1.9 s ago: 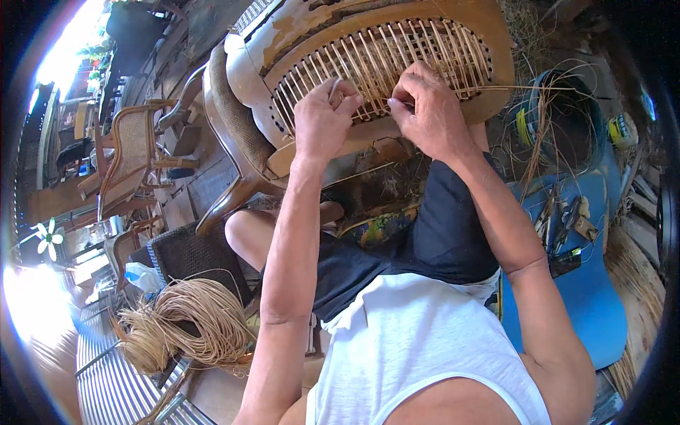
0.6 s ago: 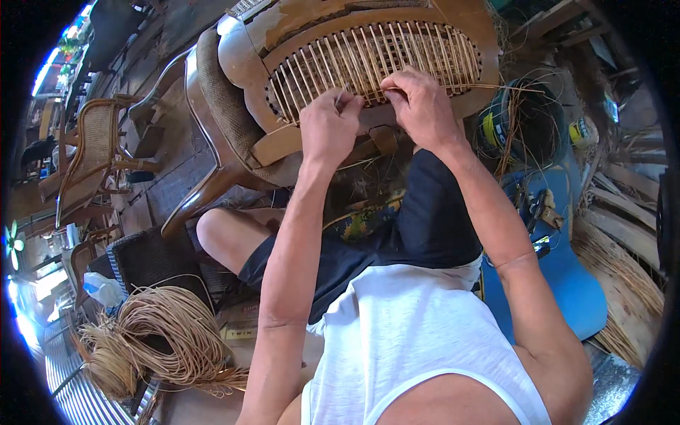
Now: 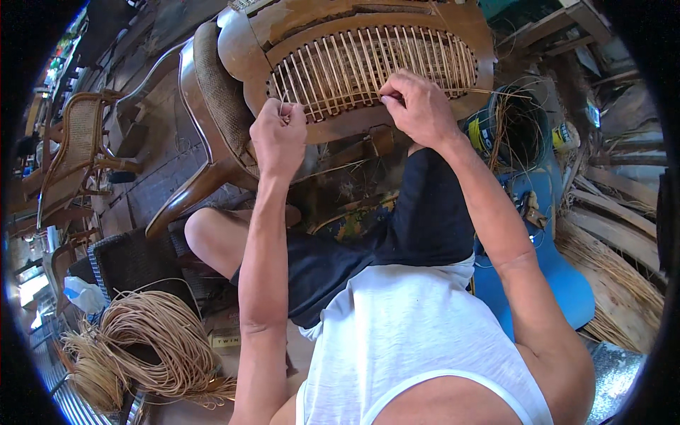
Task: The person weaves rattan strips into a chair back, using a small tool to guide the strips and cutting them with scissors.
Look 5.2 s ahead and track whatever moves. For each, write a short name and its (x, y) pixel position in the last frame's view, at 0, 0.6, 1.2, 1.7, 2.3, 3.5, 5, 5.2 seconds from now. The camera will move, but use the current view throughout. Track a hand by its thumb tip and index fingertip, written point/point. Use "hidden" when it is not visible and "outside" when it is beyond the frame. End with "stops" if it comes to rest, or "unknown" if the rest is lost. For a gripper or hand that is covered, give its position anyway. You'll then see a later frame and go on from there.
thin rattan strip: (376, 98) (379, 98) (376, 98) (376, 97) (384, 97) (376, 101) (415, 95) (418, 97)
small metal tool: (280, 109) (274, 117) (273, 121) (279, 124) (281, 126) (276, 130) (334, 107) (336, 111)
left hand: (299, 108)/(290, 120) (304, 115)/(298, 125) (302, 120)/(297, 129) (302, 123)/(295, 133) (302, 127)/(296, 137) (298, 124)/(293, 134) (333, 114)/(324, 104) (347, 113)/(326, 116)
right hand: (384, 99)/(389, 96) (380, 84)/(372, 84) (383, 95)/(378, 93) (395, 106)/(384, 97) (381, 129)/(380, 101) (372, 114)/(375, 92) (490, 99)/(498, 86) (485, 98)/(493, 91)

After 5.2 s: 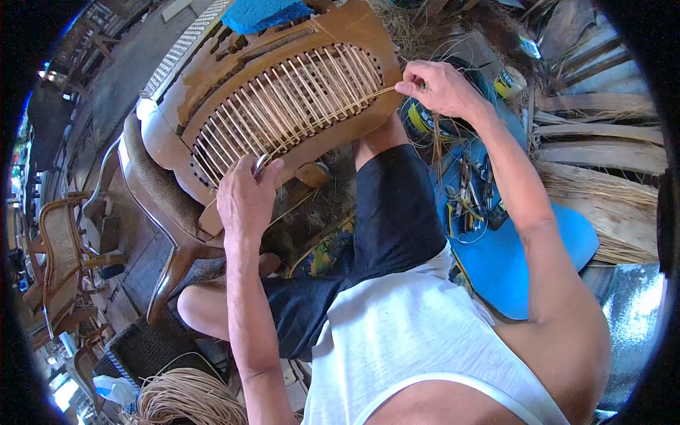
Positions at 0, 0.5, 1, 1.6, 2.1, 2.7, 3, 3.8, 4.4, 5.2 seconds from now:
thin rattan strip: (335, 115) (310, 127) (306, 130) (284, 145) (296, 132) (292, 135) (291, 138) (281, 146) (281, 151) (302, 127)
small metal tool: (260, 164) (258, 165) (259, 177) (184, 196) (266, 143) (261, 158) (242, 176) (201, 223) (206, 224) (295, 137)
left hand: (269, 163)/(254, 172) (270, 157)/(259, 174) (258, 177)/(247, 188) (197, 188)/(195, 193) (280, 146)/(263, 149) (272, 152)/(260, 166) (244, 159)/(242, 182) (219, 205)/(221, 221) (222, 211)/(221, 227) (301, 149)/(295, 126)
right hand: (400, 87)/(408, 76) (374, 94)/(386, 89) (370, 95)/(374, 83) (385, 89)/(387, 73) (309, 143)/(296, 124) (309, 140)/(295, 126) (312, 141)/(299, 128) (302, 159)/(286, 134) (300, 164)/(291, 144) (323, 127)/(305, 118)

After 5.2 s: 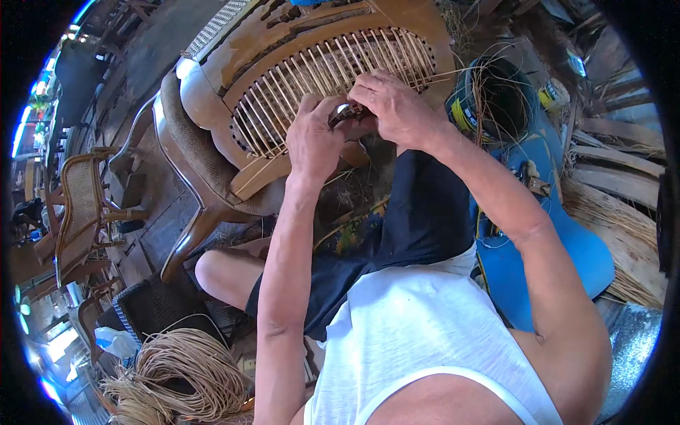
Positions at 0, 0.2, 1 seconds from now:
thin rattan strip: (348, 104) (350, 105) (328, 121)
small metal tool: (340, 113) (340, 117) (389, 90)
left hand: (345, 126)/(342, 102) (344, 127)/(342, 110) (402, 119)/(383, 83)
right hand: (370, 107)/(352, 95) (372, 110)/(354, 103) (430, 69)/(451, 70)

